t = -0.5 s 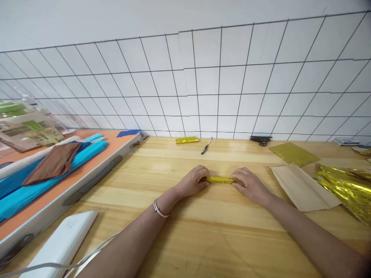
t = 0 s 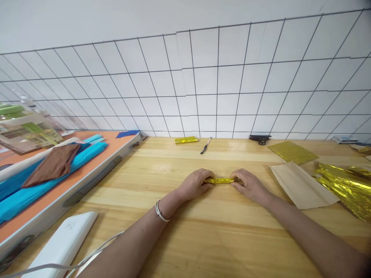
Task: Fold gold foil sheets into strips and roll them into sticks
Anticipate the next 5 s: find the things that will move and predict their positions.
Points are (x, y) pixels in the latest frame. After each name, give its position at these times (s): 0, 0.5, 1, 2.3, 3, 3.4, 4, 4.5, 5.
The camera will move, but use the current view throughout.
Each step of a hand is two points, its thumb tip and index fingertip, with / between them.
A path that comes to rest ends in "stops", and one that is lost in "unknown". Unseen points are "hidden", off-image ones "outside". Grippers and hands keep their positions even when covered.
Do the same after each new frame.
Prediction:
rolled gold foil stick: (220, 181) (217, 183) (217, 185) (225, 166) (222, 170) (225, 174) (225, 183) (212, 165) (184, 143)
left hand: (211, 185)/(215, 179) (226, 192)/(215, 189) (228, 196)/(214, 191) (208, 168)/(206, 171) (208, 172)/(205, 170) (212, 183)/(210, 169) (217, 188)/(220, 178) (203, 167)/(206, 161) (183, 147)/(177, 137)
right hand: (234, 183)/(232, 180) (231, 189)/(226, 177) (232, 192)/(223, 187) (244, 170)/(244, 168) (238, 175)/(239, 161) (236, 181)/(230, 174) (238, 179)/(233, 172) (242, 174)/(237, 169) (239, 175)/(235, 173)

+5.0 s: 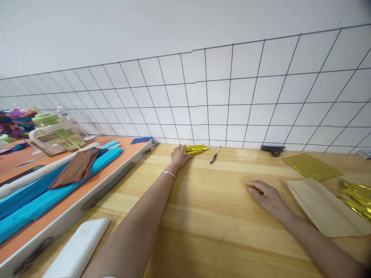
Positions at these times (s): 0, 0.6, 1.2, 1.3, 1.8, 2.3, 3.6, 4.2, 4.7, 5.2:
gold foil sheet with tan backing: (326, 208) (326, 208) (326, 208) (326, 208) (326, 208) (306, 191) (250, 202) (245, 200) (245, 196) (243, 201)
left hand: (192, 156)/(187, 146) (189, 148)/(187, 142) (188, 152)/(185, 150) (189, 151)/(186, 150) (185, 151)/(183, 151) (197, 156)/(196, 155) (237, 187)/(241, 182) (232, 212)/(239, 195) (226, 212)/(236, 198) unknown
right hand: (251, 190)/(247, 188) (246, 196)/(240, 196) (246, 196)/(241, 195) (246, 196)/(241, 195) (254, 196)/(250, 183) (281, 192)/(275, 188) (237, 246)/(224, 222) (259, 217)/(248, 188) (263, 198)/(250, 187) (260, 206)/(255, 205)

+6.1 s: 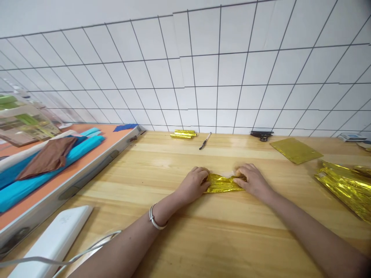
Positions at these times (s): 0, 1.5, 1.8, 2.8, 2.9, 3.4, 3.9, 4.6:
gold foil sheet with tan backing: (223, 183) (223, 171) (223, 172) (224, 174) stops
left hand: (209, 183)/(207, 184) (209, 169)/(204, 155) (208, 169)/(210, 164) (204, 167)/(207, 166) (204, 166)/(207, 165) (206, 167)/(208, 168) (212, 173)/(216, 168) (228, 202)/(231, 180)
right hand: (236, 179)/(238, 178) (241, 171)/(241, 171) (242, 171)/(241, 167) (243, 171)/(244, 161) (243, 171)/(244, 161) (241, 170)/(240, 164) (240, 172)/(237, 169) (219, 190)/(220, 169)

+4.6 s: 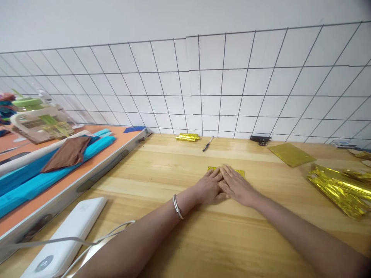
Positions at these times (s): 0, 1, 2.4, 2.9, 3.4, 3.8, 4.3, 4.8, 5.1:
gold foil sheet with tan backing: (226, 174) (224, 173) (220, 169) (220, 169) (218, 168) (220, 168) stops
left hand: (229, 197)/(231, 179) (224, 184)/(225, 170) (211, 178)/(213, 165) (221, 178)/(221, 166) (213, 170)/(217, 165) (211, 173)/(210, 159) (210, 174)/(210, 156) (208, 170)/(211, 167) (208, 167)/(210, 164)
right hand: (221, 187)/(221, 169) (228, 189)/(229, 171) (226, 189)/(226, 172) (233, 188)/(231, 171) (223, 174)/(222, 164) (236, 171)/(236, 160) (235, 173)/(234, 165) (240, 171)/(234, 170) (239, 168)/(232, 167)

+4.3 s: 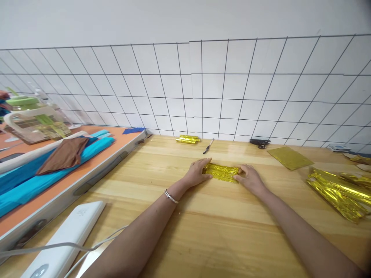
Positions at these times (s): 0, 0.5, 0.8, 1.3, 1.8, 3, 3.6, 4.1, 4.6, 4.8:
gold foil sheet with tan backing: (222, 172) (224, 173) (224, 170) (223, 183) (219, 183) stops
left hand: (211, 176)/(211, 159) (210, 173)/(212, 169) (210, 170)/(212, 167) (206, 189)/(211, 190) (204, 181)/(203, 186) (221, 217)/(225, 193) (211, 214)/(216, 189) (216, 207)/(215, 191) (219, 213)/(218, 198) (216, 209)/(217, 205)
right hand: (236, 176)/(235, 168) (242, 174)/(236, 173) (241, 171)/(234, 170) (243, 193)/(235, 193) (236, 185)/(239, 193) (240, 185)/(237, 183) (227, 214)/(224, 191) (241, 181)/(237, 168) (227, 196)/(219, 188) (226, 199)/(220, 193)

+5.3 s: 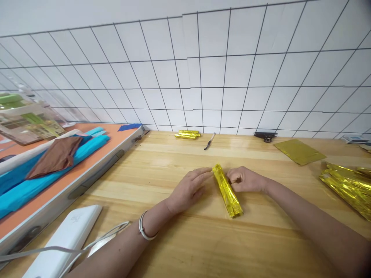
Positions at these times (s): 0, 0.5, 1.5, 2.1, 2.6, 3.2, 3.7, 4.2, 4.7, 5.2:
gold foil sheet with tan backing: (227, 191) (218, 200) (221, 194) (221, 191) (221, 191) (221, 198) (220, 196) (222, 195) (221, 192) (217, 191)
left hand: (205, 185)/(212, 173) (202, 195)/(204, 190) (210, 211)/(206, 214) (206, 190)/(206, 196) (205, 192)/(201, 195) (201, 211)/(201, 215) (201, 197)/(198, 201) (203, 201)/(215, 193) (210, 194)/(216, 181) (221, 213)/(224, 188)

